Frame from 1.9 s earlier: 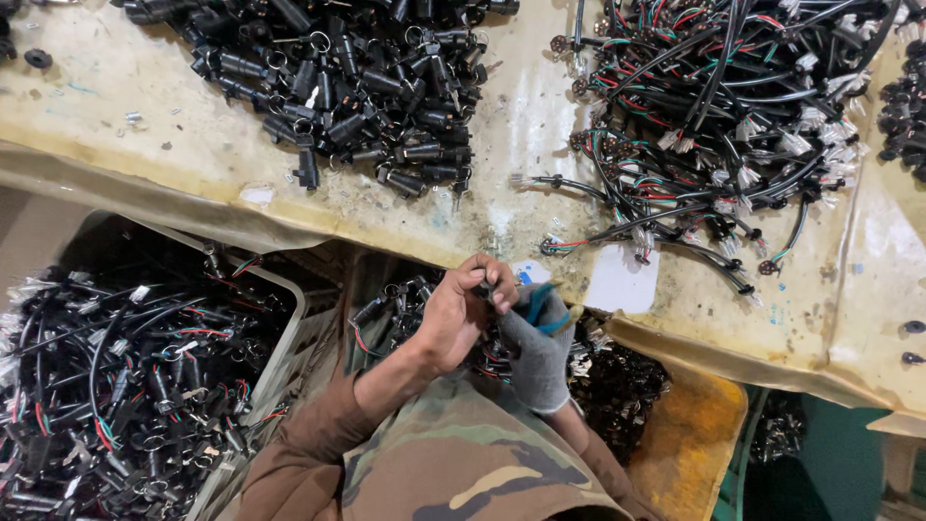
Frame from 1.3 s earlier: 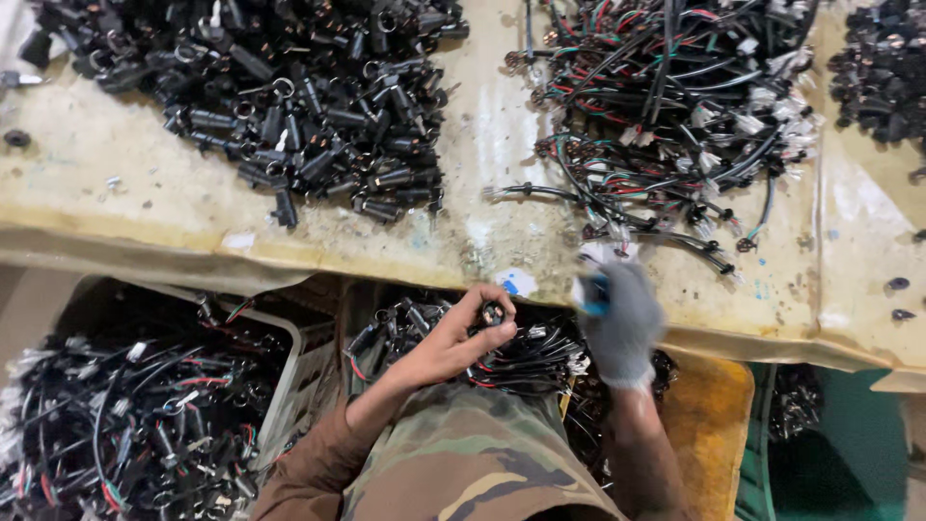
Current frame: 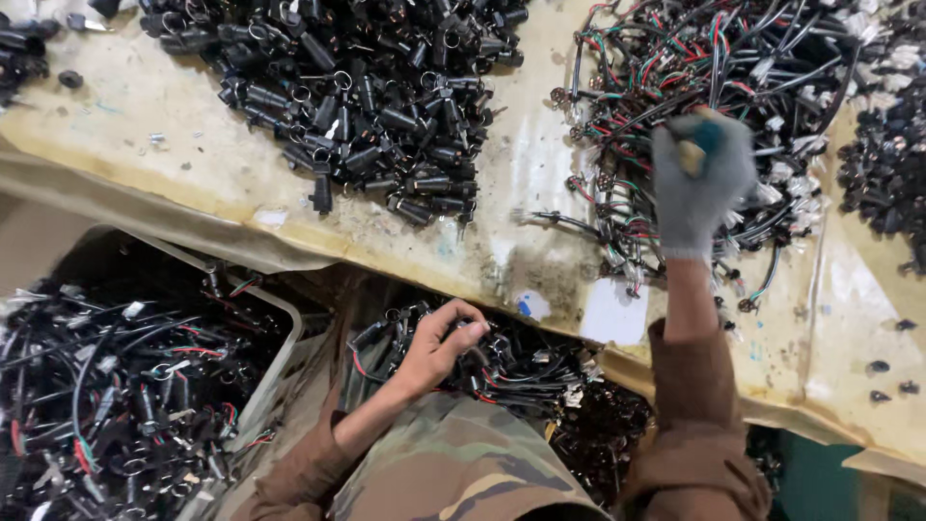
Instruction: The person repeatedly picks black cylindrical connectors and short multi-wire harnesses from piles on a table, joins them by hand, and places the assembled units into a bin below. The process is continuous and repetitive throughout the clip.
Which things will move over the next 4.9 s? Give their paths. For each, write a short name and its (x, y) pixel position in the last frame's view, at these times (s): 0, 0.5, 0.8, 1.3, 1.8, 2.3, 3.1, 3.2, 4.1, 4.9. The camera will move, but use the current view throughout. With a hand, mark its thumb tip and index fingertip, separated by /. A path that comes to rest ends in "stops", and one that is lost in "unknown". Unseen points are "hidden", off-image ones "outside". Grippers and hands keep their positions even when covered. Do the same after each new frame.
blue-handled pliers: (697, 145) (522, 264) (525, 272) (579, 350) (672, 380) (664, 279) (573, 211) (574, 209) (629, 278) (600, 285)
black cylindrical connector: (466, 333) (471, 297) (495, 304) (525, 352) (540, 407) (473, 389) hidden hidden hidden hidden
black multi-wire harness: hidden hidden hidden (573, 271) (578, 318) (570, 381) hidden hidden hidden hidden
black cylindrical connector: hidden hidden hidden hidden hidden hidden (454, 200) (458, 199) (477, 292) (501, 301)
black multi-wire harness: hidden hidden hidden hidden hidden hidden hidden hidden (622, 171) (581, 221)
left hand: (477, 331)/(480, 330) (485, 316)/(497, 290) (512, 331)/(522, 294) (535, 367)/(549, 340) (552, 430)/(548, 402) (490, 408)/(513, 403) (462, 215)/(458, 190) (467, 216)/(461, 187) (468, 274)/(489, 291) (525, 320)/(529, 298)
right hand: (666, 135)/(689, 123) (527, 272)/(529, 249) (512, 276)/(529, 257) (543, 359)/(538, 345) (683, 414)/(637, 409) (610, 259)/(619, 259) (568, 225)/(584, 206) (565, 223)/(587, 207) (664, 243)/(655, 241) (550, 279)/(564, 273)

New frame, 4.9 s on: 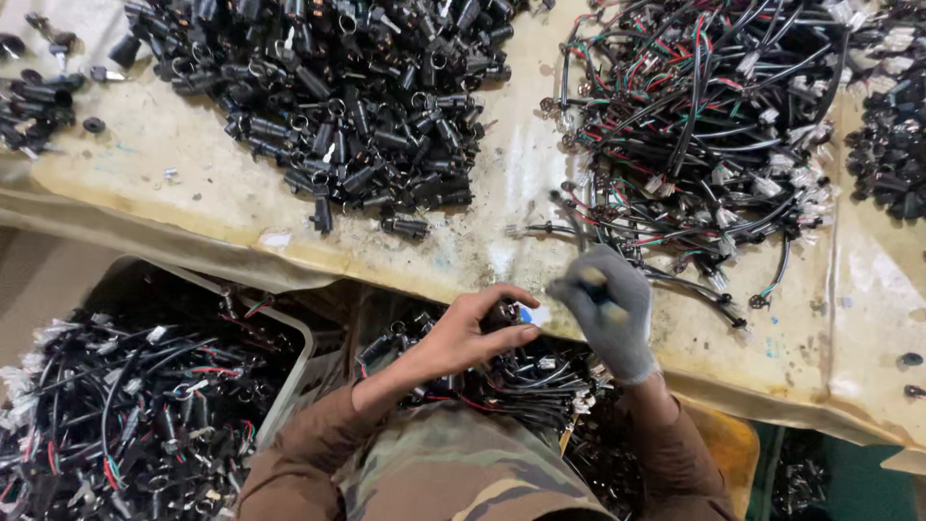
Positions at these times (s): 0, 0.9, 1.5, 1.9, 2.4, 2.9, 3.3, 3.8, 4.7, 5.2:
blue-handled pliers: (599, 294) (566, 355) (617, 383) (558, 244) (684, 182) (681, 171) (595, 245) (559, 288) (558, 345) (664, 370)
black cylindrical connector: (502, 313) (508, 360) (523, 401) hidden hidden hidden hidden hidden hidden hidden
black multi-wire harness: (576, 232) (497, 288) (518, 310) (521, 422) hidden hidden hidden hidden hidden hidden
black cylindrical connector: hidden hidden hidden hidden (463, 193) (458, 203) (461, 192) (463, 269) (505, 348) (540, 388)
black multi-wire harness: (574, 233) (574, 233) (574, 233) (604, 243) (633, 252) (566, 262) (582, 256) (568, 254) (539, 251) (551, 295)
left hand: (526, 331)/(531, 309) (522, 375)/(511, 353) (539, 422)/(533, 397) (461, 429)/(497, 401) (464, 231)/(472, 201) (454, 219)/(462, 191) (465, 207)/(455, 184) (462, 284)/(478, 271) (514, 374)/(515, 348) (546, 405)/(538, 379)
right hand: (549, 290)/(563, 283) (521, 354)/(541, 346) (594, 381)/(572, 387) (570, 235)/(572, 230) (666, 183)/(683, 185) (649, 168)/(653, 182) (579, 254)/(581, 230) (544, 284)/(546, 274) (530, 357)/(536, 337) (666, 375)/(630, 373)

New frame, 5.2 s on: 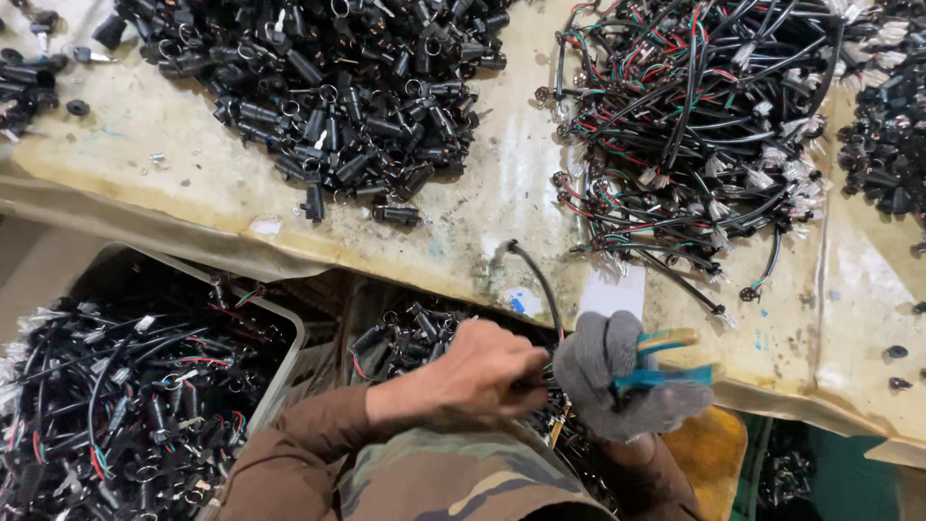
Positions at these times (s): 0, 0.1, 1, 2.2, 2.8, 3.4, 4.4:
blue-handled pliers: (654, 362) (657, 352) (574, 254) (570, 261) (534, 280) (571, 265) (574, 265)
black multi-wire harness: (543, 287) (541, 288) (526, 390) hidden hidden hidden hidden
black cylindrical connector: hidden hidden hidden (475, 283) (497, 261) (523, 269) (508, 256)
left hand: (535, 396)/(528, 370) (539, 409)/(535, 377) (466, 399)/(496, 367) (489, 295)/(472, 269) (511, 274)/(504, 264) (526, 274)/(549, 252) (523, 251)/(525, 239)
right hand: (656, 367)/(621, 364) (684, 377)/(628, 369) (583, 256)/(581, 238) (543, 256)/(552, 247) (520, 291)/(527, 263) (555, 267)/(561, 253) (551, 259)/(556, 244)

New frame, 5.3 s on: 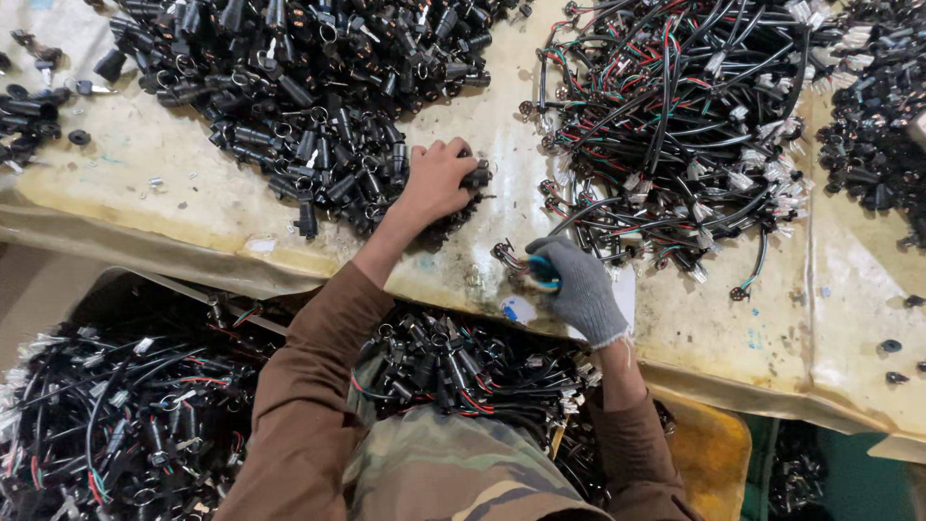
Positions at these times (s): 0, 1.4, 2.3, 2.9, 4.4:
blue-handled pliers: (540, 274) (559, 355) (666, 398) (527, 281) (559, 362)
black multi-wire harness: (572, 220) (561, 271) (561, 271) (582, 273) (537, 254)
black cylindrical connector: hidden (508, 356) (542, 376) hidden hidden
black multi-wire harness: hidden (535, 258) (553, 303) hidden hidden
black cylindrical connector: hidden hidden hidden (443, 231) (509, 350)
left hand: (467, 191)/(471, 173) (529, 386)/(527, 361) (553, 393)/(547, 365) (428, 256)/(456, 233) (528, 377)/(531, 350)
right hand: (528, 288)/(535, 261) (532, 361)/(536, 349) (631, 412)/(609, 399) (519, 286)/(524, 265) (532, 365)/(541, 343)

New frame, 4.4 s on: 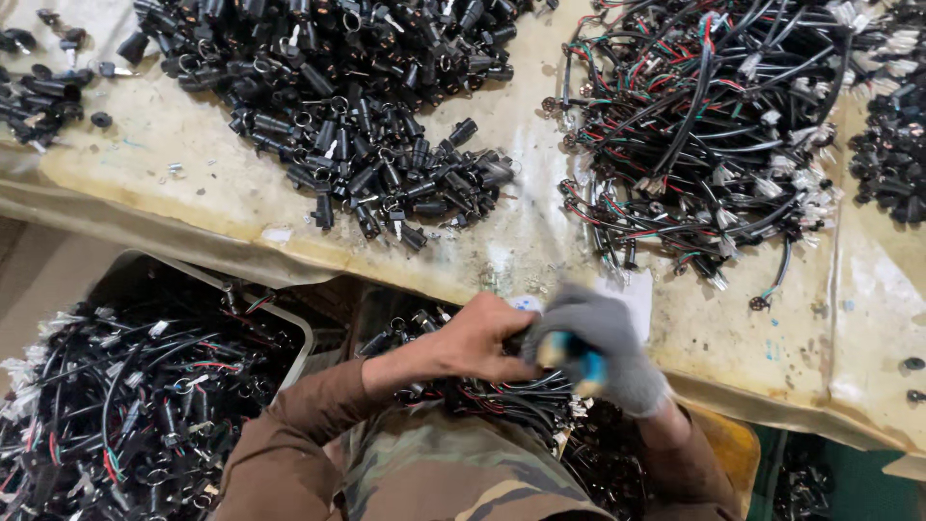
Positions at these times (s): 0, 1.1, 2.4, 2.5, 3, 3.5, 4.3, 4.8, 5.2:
blue-handled pliers: (569, 357) (635, 332) (835, 288) (735, 314) (527, 276) (649, 358) (646, 375) (627, 388) (576, 170)
black multi-wire harness: (550, 246) (549, 305) hidden hidden hidden hidden hidden hidden hidden
black cylindrical connector: (517, 343) (542, 409) hidden hidden hidden hidden hidden hidden hidden
black cylindrical connector: hidden hidden (493, 157) (489, 161) (489, 239) (521, 329) (524, 394) (524, 392) hidden
black multi-wire harness: hidden hidden (710, 245) (673, 266) (607, 264) (592, 276) (562, 301) (557, 298) (529, 391)
left hand: (534, 370)/(538, 343) (553, 428)/(563, 386) (484, 175)/(486, 170) (483, 181)/(485, 166) (501, 258)/(497, 229) (538, 356)/(535, 333) (545, 419)/(541, 385) (550, 413)/(536, 390) (462, 420)/(507, 400)
right hand: (541, 360)/(550, 337) (687, 333)/(628, 361) (801, 248)/(794, 237) (671, 277)/(684, 292) (540, 295)/(534, 262) (588, 348)/(598, 324) (659, 380)/(608, 387) (595, 406)/(592, 413) (564, 170)/(586, 174)

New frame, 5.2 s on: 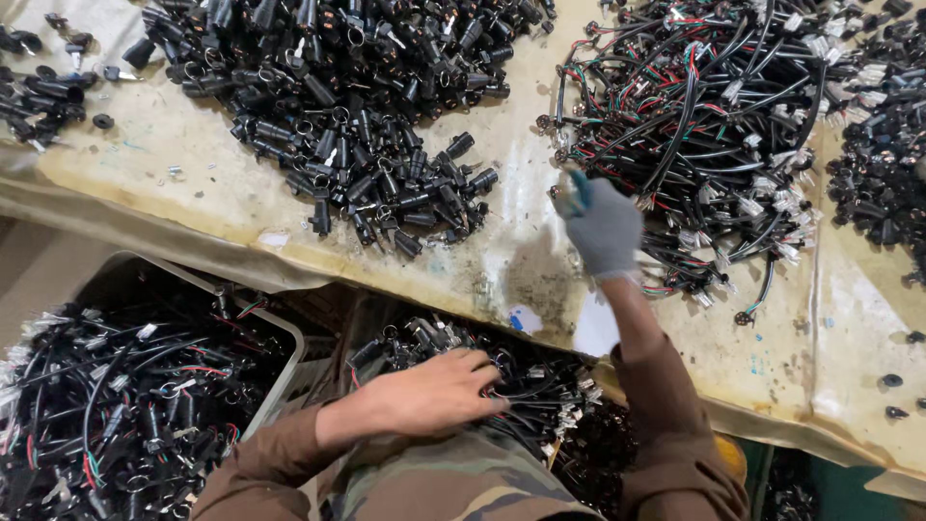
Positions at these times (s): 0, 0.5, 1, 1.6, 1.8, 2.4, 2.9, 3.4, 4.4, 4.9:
blue-handled pliers: (574, 191) (524, 280) (532, 279) (552, 325) (667, 337) (637, 367) (537, 336) (540, 327) (623, 201) (819, 250)
black cylindrical connector: (482, 181) (490, 172) (504, 261) (513, 330) (527, 367) (498, 319) (507, 297) (525, 287) (496, 415) hidden
black multi-wire harness: hidden hidden (584, 256) (575, 279) (556, 297) (517, 260) (512, 259) (532, 256) (572, 387) hidden
left hand: (462, 434)/(507, 414) (509, 184)/(496, 167) (521, 292)/(523, 257) (522, 352)/(512, 331) (543, 383)/(534, 369) (521, 340)/(506, 323) (522, 292)/(537, 289) (532, 282)/(552, 266) (492, 434)/(500, 414) (454, 282)/(497, 258)
right hand: (563, 191)/(584, 195) (525, 296)/(532, 271) (520, 282)/(529, 272) (521, 317)/(535, 310) (685, 351)/(629, 352) (597, 342)/(597, 350) (502, 321)/(522, 330) (512, 320)/(523, 310) (603, 204)/(615, 207) (781, 220)/(761, 214)

